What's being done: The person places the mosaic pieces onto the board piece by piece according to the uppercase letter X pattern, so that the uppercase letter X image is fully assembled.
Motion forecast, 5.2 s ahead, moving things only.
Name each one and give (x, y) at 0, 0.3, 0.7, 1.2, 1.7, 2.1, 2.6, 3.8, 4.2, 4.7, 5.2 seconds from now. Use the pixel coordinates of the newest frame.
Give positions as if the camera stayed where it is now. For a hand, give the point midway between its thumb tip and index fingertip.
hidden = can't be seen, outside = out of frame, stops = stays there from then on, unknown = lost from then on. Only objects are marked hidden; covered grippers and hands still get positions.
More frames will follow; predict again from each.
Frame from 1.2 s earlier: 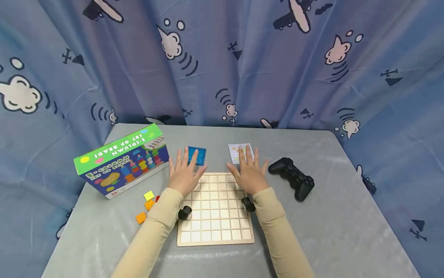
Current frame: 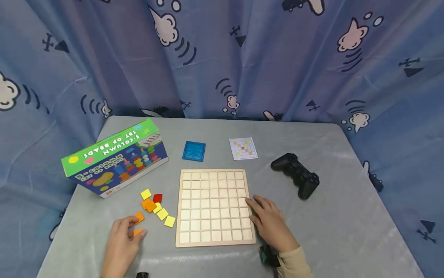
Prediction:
orange square tile: (137, 232) (137, 233) (135, 236) (159, 205) (194, 182) stops
orange square tile: (139, 218) (139, 218) (139, 218) (139, 218) (139, 218) (139, 218) (139, 218) (139, 218) (137, 217) (137, 219) (158, 203)
left hand: (151, 225) (149, 231) (147, 235) (170, 205) (202, 183) (204, 185) (204, 184) (145, 210) (148, 216) (149, 218) (168, 201)
right hand: (255, 207) (255, 207) (255, 207) (255, 207) (257, 206) (257, 207) (258, 207) (253, 195) stops

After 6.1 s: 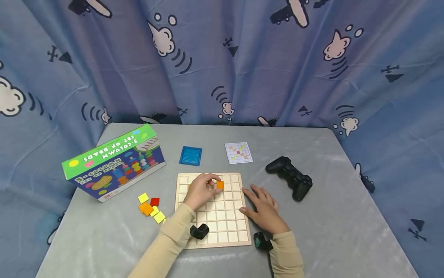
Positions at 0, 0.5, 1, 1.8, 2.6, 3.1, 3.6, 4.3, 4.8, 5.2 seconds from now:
red square tile: (155, 202) (155, 202) (155, 202) (155, 202) (154, 200) (154, 201) (153, 202) (170, 195) (191, 194) (200, 194)
left hand: (228, 186) (236, 187) (235, 186) (218, 188) (163, 196) (164, 199) (162, 201) (177, 194) (198, 193) (208, 194)

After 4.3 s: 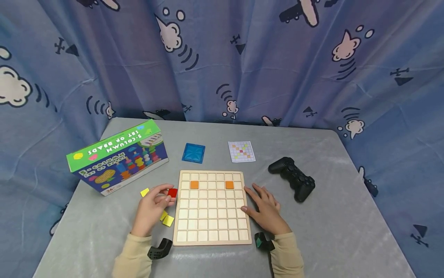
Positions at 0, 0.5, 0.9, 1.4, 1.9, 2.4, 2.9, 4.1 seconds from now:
red square tile: (173, 192) (193, 191) (203, 192) stops
left hand: (180, 191) (200, 191) (210, 192) (210, 192) (210, 192) (209, 191) (210, 192) (159, 206)

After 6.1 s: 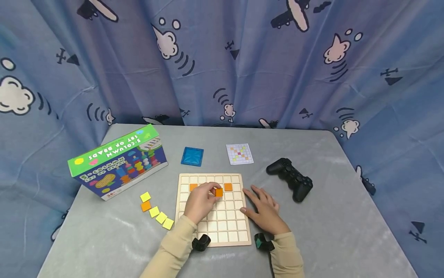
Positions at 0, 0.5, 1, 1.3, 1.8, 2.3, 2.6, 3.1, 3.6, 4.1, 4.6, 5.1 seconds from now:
orange square tile: (146, 206) (146, 206) (146, 206) (146, 206) (146, 206) (145, 205) (146, 205) (145, 206) (146, 205) (141, 202) (167, 189) (202, 194)
left hand: (228, 193) (229, 196) (229, 195) (229, 195) (200, 190) (153, 203) (153, 202) (153, 204) (152, 205) (150, 201) (176, 187) (209, 193)

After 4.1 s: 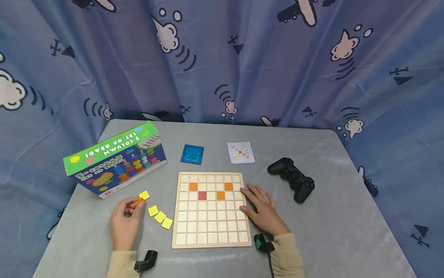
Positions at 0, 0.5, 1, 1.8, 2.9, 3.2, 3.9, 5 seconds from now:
orange square tile: (139, 202) (167, 189) (203, 194) (210, 203) stops
yellow square tile: (144, 195) (144, 195) (144, 195) (144, 195) (144, 195) (144, 195) (144, 195) (156, 191)
left hand: (149, 200) (175, 187) (209, 193) (218, 202) (219, 203) (219, 205) (152, 193) (167, 189)

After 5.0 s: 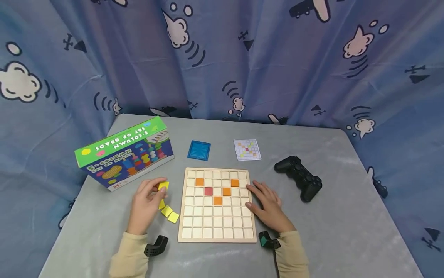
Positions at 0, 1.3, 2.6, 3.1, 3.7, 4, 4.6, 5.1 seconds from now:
yellow square tile: (164, 186) (208, 211) (208, 211) (208, 211) (208, 211) (208, 211) hidden hidden
yellow square tile: (162, 205) (162, 205) (160, 205) (160, 205) (179, 202) (208, 204) (228, 210) (228, 211)
left hand: (175, 184) (217, 211) (171, 203) (171, 204) (191, 202) (218, 204) (237, 211) (236, 212)

